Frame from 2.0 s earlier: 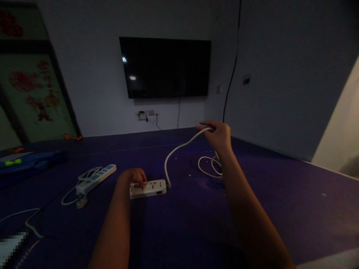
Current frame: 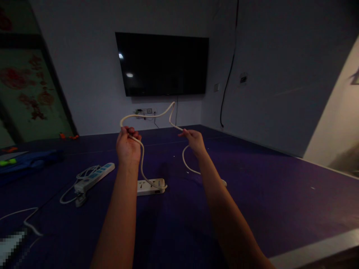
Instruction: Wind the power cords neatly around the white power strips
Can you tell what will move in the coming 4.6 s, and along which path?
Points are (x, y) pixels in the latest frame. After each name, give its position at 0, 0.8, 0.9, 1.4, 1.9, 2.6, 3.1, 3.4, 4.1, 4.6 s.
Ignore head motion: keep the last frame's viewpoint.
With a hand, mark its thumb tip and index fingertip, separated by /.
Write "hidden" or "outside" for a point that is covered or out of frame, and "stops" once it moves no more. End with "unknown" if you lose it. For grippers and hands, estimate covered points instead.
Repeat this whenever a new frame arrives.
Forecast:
white power strip with white cord: (146, 187) (149, 187) (149, 187) (148, 186) (146, 189) (142, 192) (138, 194) (138, 194) (160, 173) (186, 171)
left hand: (124, 125)/(128, 130) (172, 147)/(165, 142) (169, 142)/(166, 147) (134, 132)/(136, 136) (117, 135)/(119, 140) (107, 134)/(109, 138) (97, 135)/(102, 139) (95, 134)/(100, 138) (90, 127)/(101, 130) (119, 136)/(120, 138)

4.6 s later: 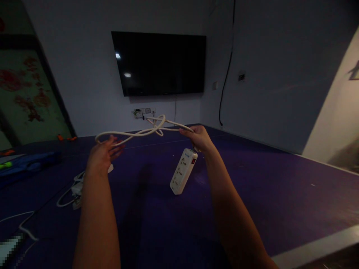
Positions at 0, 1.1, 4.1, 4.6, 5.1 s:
white power strip with white cord: (183, 171) (188, 172) (195, 163) (183, 158) (184, 160)
left hand: (115, 136)/(116, 138) (175, 146)/(171, 150) unknown
right hand: (177, 129)/(190, 137) (175, 136)/(181, 141) (207, 123)/(214, 134) (203, 112)/(208, 126) (212, 109)/(215, 125)

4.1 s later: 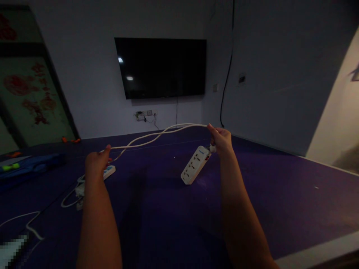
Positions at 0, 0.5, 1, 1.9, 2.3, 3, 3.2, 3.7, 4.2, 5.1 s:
white power strip with white cord: (196, 165) (184, 160) (185, 162) (191, 173) (187, 181) (175, 193) stops
right hand: (207, 126)/(214, 136) (202, 115)/(207, 128) (211, 112)/(214, 127) (197, 131)/(202, 140) (191, 147)/(196, 154) (180, 161)/(180, 160) (175, 151)/(176, 136) (167, 135)/(165, 138) (169, 133)/(169, 140) (155, 162)/(151, 145)

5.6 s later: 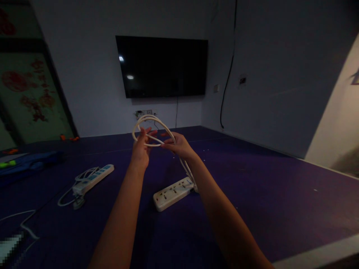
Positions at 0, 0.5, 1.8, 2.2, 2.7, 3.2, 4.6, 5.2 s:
white power strip with white cord: (174, 194) (173, 194) (164, 199) (163, 200) (163, 200) (163, 200) (163, 199) (159, 197)
left hand: (145, 127)/(151, 131) (158, 136)/(151, 139) (175, 149)/(164, 150) (172, 149)/(162, 151) (169, 147)/(160, 147) (171, 146)/(162, 149) (170, 149)/(164, 148) (166, 148)/(162, 148)
right hand: (160, 147)/(161, 137) (172, 129)/(169, 129) (165, 134)/(165, 133) (162, 137)/(160, 134) (159, 136)/(161, 144) (163, 135)/(164, 139) (174, 168)/(165, 157) (169, 162)/(166, 159)

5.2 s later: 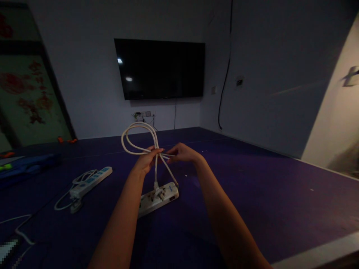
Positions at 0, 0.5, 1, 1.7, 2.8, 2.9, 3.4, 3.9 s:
white power strip with white cord: (157, 199) (155, 200) (155, 202) (150, 204) (149, 206) (149, 205) (141, 204) (142, 205)
left hand: (164, 150)/(160, 150) (166, 148)/(161, 149) (170, 148)/(162, 145) (170, 147)/(161, 148) (184, 157)/(174, 154) (182, 154)/(172, 153) (184, 155)/(170, 147) (178, 148)/(167, 148)
right hand: (166, 163)/(164, 161) (167, 160)/(163, 159) (173, 160)/(169, 153) (177, 143)/(176, 140) (177, 140)/(178, 124) (176, 137)/(179, 126) (179, 133)/(184, 129) (176, 133)/(180, 132)

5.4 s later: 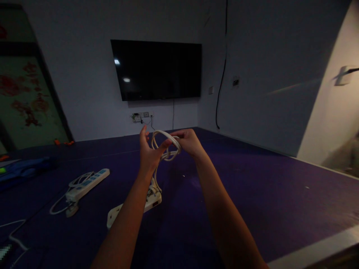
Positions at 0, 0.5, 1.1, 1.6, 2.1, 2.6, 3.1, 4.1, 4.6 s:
right hand: (170, 140)/(166, 139) (162, 143)/(158, 143) (158, 141)/(160, 142) (178, 123)/(178, 126) (191, 115)/(187, 118) (194, 117)/(194, 118) (167, 140)/(165, 133) (129, 179)/(122, 174) (132, 180)/(124, 178)

